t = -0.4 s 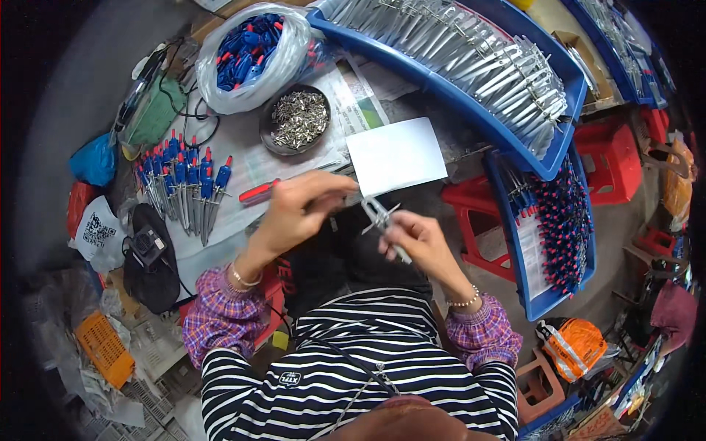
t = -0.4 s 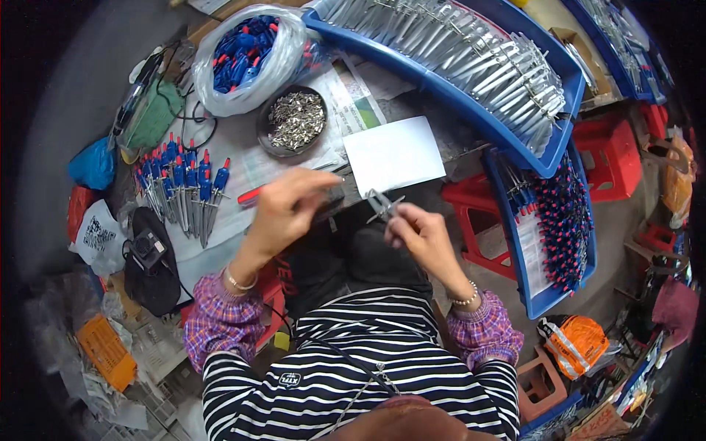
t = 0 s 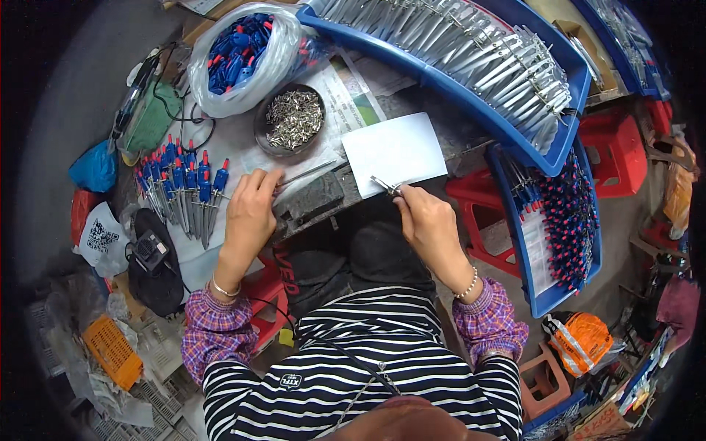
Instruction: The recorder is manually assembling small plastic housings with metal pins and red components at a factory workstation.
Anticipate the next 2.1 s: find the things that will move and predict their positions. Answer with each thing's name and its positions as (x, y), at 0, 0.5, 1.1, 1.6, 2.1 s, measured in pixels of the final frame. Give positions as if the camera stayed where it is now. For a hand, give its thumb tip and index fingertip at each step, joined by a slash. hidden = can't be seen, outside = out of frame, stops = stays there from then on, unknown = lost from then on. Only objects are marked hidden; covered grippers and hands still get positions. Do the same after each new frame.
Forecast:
silver metal blade with slotted tang and cross guard: (395, 192) (391, 196) (403, 194) (284, 108) (288, 99)
red-handled screwdriver: (289, 181) (269, 238) (296, 180) (284, 189) (284, 189)
left hand: (265, 197)/(276, 177) (347, 209)/(348, 201) (287, 192)/(292, 177) (214, 113)/(217, 93) (227, 119)/(232, 108)
right hand: (401, 202)/(404, 194) (396, 208)/(402, 204) (402, 206)/(396, 214) (310, 115)/(309, 105) (308, 104)/(310, 98)

